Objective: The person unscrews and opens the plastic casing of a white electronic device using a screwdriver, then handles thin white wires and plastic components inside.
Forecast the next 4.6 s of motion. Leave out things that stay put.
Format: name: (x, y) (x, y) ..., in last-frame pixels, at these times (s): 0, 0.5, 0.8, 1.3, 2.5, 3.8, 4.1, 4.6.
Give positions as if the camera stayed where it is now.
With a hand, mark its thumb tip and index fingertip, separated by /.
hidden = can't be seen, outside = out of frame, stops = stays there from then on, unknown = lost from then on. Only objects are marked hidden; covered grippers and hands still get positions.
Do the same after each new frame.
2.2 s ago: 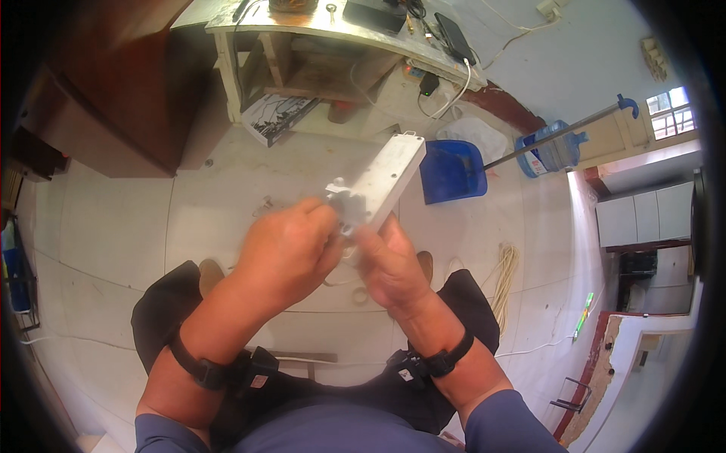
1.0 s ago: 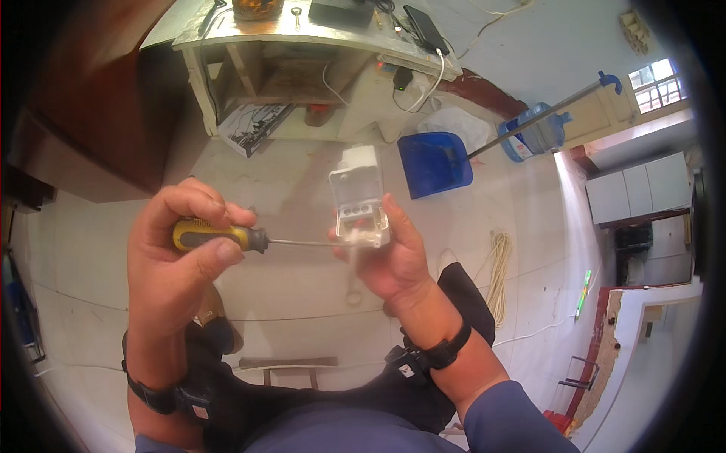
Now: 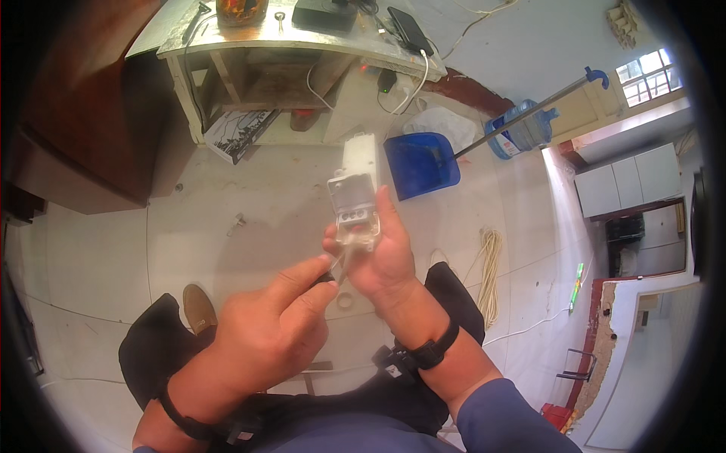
white power strip with hinged end cover: (357, 190) (358, 191) (358, 192) (356, 192) (340, 180) (331, 176) (338, 172) (327, 170)
yellow and black screwdriver: (326, 276) (331, 274) (333, 272) (335, 270) (304, 275) stops
left hand: (305, 305)/(326, 286) (310, 299)/(331, 281) (314, 297)/(334, 279) (318, 294)/(336, 274) (324, 234)/(330, 237) (333, 250)/(333, 245) (339, 253)/(335, 247) (329, 248)/(329, 240)
right hand: (389, 185)/(347, 194) (388, 185)/(348, 193) (387, 186)/(347, 194) (385, 189)/(344, 197) (377, 193)/(322, 185) (366, 202)/(306, 204) (370, 196)/(314, 194) (358, 206)/(319, 186)

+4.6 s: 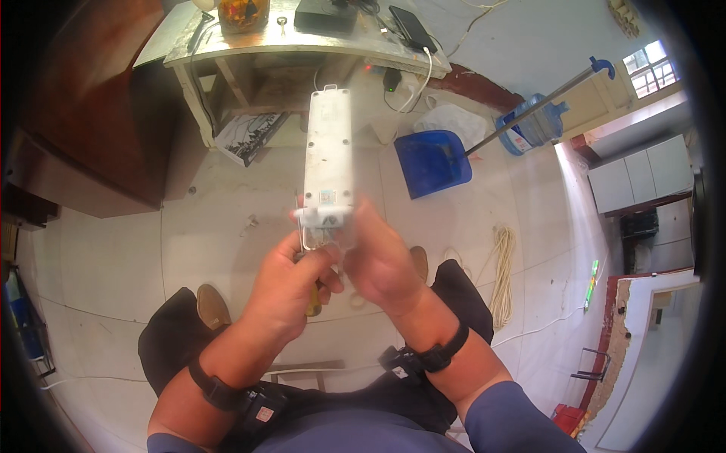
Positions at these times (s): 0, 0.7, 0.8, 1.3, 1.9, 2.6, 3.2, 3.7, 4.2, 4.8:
white power strip with hinged end cover: (329, 170) (314, 175) (312, 177) (291, 199) (319, 183) (316, 173) (322, 170) (324, 169) (323, 168) (321, 160)
yellow and black screwdriver: (310, 270) (274, 242) (273, 240) (254, 221) (240, 239) (304, 278) (318, 276) (319, 275) (319, 275) (317, 260)
left hand: (332, 246)/(333, 239) (318, 238)/(292, 217) (315, 234)/(291, 216) (282, 200)/(278, 207) (246, 252)/(255, 203) (308, 268)/(325, 242) (321, 262)/(331, 234) stops
right hand: (359, 205)/(323, 186) (342, 235)/(330, 183) (341, 237)/(327, 186) (329, 241)/(314, 203) (342, 229)/(349, 191) (340, 226)/(350, 184) (345, 221)/(353, 185) (346, 220)/(356, 184) (347, 220)/(355, 184) (340, 221)/(355, 177)

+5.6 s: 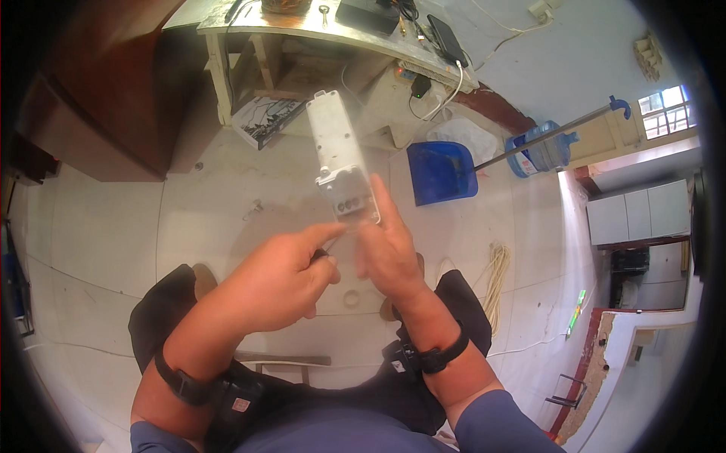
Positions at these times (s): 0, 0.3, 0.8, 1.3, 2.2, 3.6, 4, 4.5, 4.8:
white power strip with hinged end cover: (341, 157) (336, 159) (334, 166) (323, 155) (322, 165) (337, 162) stops
yellow and black screwdriver: (320, 253) (314, 248) (327, 247) (331, 259) (328, 254) (326, 254) (337, 257) stops
left hand: (330, 261)/(338, 230) (325, 256)/(338, 229) (337, 258)/(344, 232) (337, 239)/(347, 219) (336, 257)/(342, 229) (336, 262)/(341, 231) (342, 256)/(348, 228) stops
right hand: (365, 219)/(374, 178) (364, 224)/(370, 178) (364, 220)/(368, 183) (367, 209)/(359, 182) (359, 214)/(361, 184) (367, 211)/(370, 181) stops

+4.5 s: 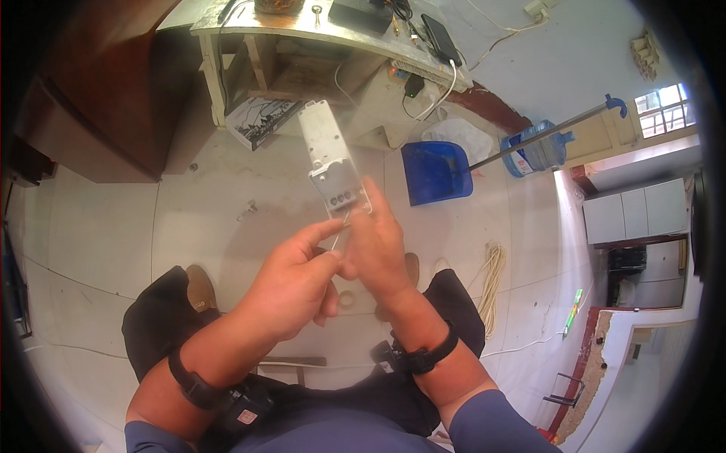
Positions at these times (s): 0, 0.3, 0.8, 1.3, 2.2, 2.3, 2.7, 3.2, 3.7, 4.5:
white power strip with hinged end cover: (332, 160) (333, 158) (336, 156) (336, 156) (344, 177) (342, 179) (322, 190) (315, 200) (314, 198) (315, 204)
yellow and black screwdriver: (330, 255) (330, 254) (331, 252) (317, 244) (255, 181) (259, 185) (276, 197) (286, 194) (286, 192) (297, 190)
left hand: (335, 253)/(340, 225) (335, 252)/(344, 226) (339, 251)/(346, 222) (335, 247)/(341, 218) (242, 192)/(225, 160) (246, 195)/(226, 161) (262, 184)/(243, 141) (280, 179)/(261, 146) (280, 178)/(262, 145) (284, 177)/(285, 138)
right hand: (359, 208)/(363, 176) (361, 207)/(364, 177) (358, 207)/(364, 176) (356, 205)/(371, 170) (383, 205)/(360, 192) (381, 207)/(357, 195) (361, 219)/(351, 201) (351, 230)/(347, 206) stops

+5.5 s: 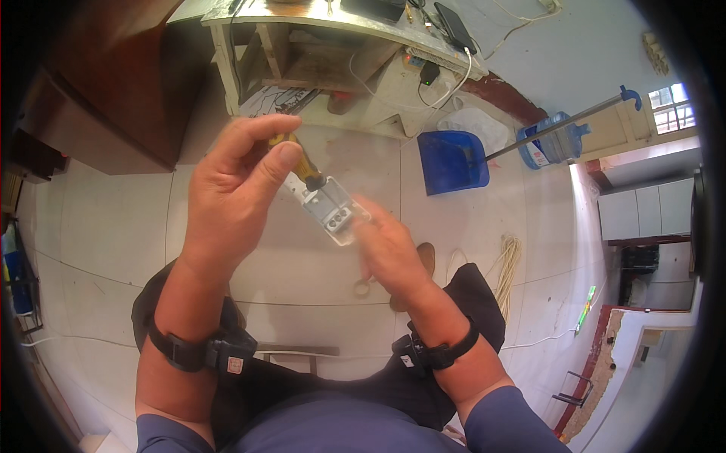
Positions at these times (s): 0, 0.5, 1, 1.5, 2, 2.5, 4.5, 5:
white power strip with hinged end cover: (321, 199) (319, 201) (320, 200) (328, 203) (317, 205) (320, 221) stops
yellow and black screwdriver: (310, 178) (309, 178) (305, 182) (306, 214) (293, 219) (299, 235) (302, 259) (298, 261)
left hand: (284, 147)/(294, 114) (287, 142)/(294, 117) (283, 149)/(298, 132) (297, 203)/(289, 193) (283, 215)/(275, 200) (293, 240)/(288, 231) (300, 266)/(298, 252) (298, 266)/(298, 261)
right hand: (358, 220)/(351, 200) (358, 222)/(347, 202) (358, 223)/(348, 204) (363, 225)/(360, 200) (355, 225)/(346, 205) (356, 234)/(350, 210) (356, 244)/(346, 214) (357, 244)/(347, 217)

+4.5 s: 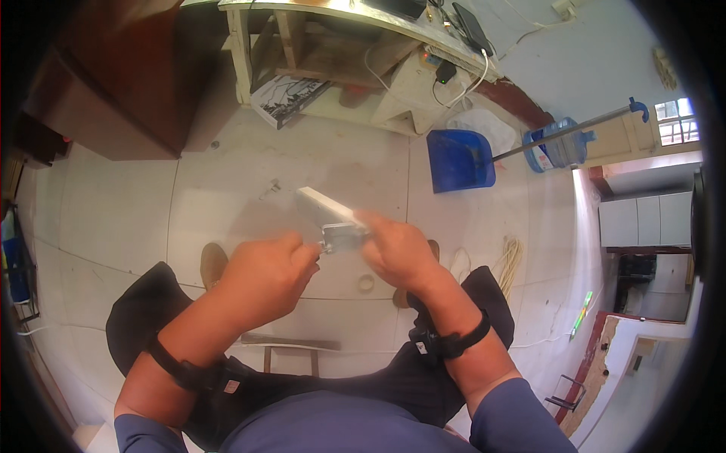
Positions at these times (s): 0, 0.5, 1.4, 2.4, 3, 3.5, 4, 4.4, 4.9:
left hand: (314, 259)/(312, 244) (310, 259)/(309, 254) (316, 257)/(319, 246) (322, 258)/(317, 245) (316, 246)/(321, 257) (324, 244)/(324, 245) (322, 265)/(326, 249) (318, 251)/(326, 260) (324, 262)/(324, 246)
right hand: (368, 239)/(360, 208) (370, 239)/(361, 211) (381, 237)/(368, 206) (378, 238)/(367, 209) (378, 239)/(368, 210) (384, 236)/(375, 205) (377, 239)/(368, 216) (373, 239)/(368, 215) (377, 235)/(371, 211)

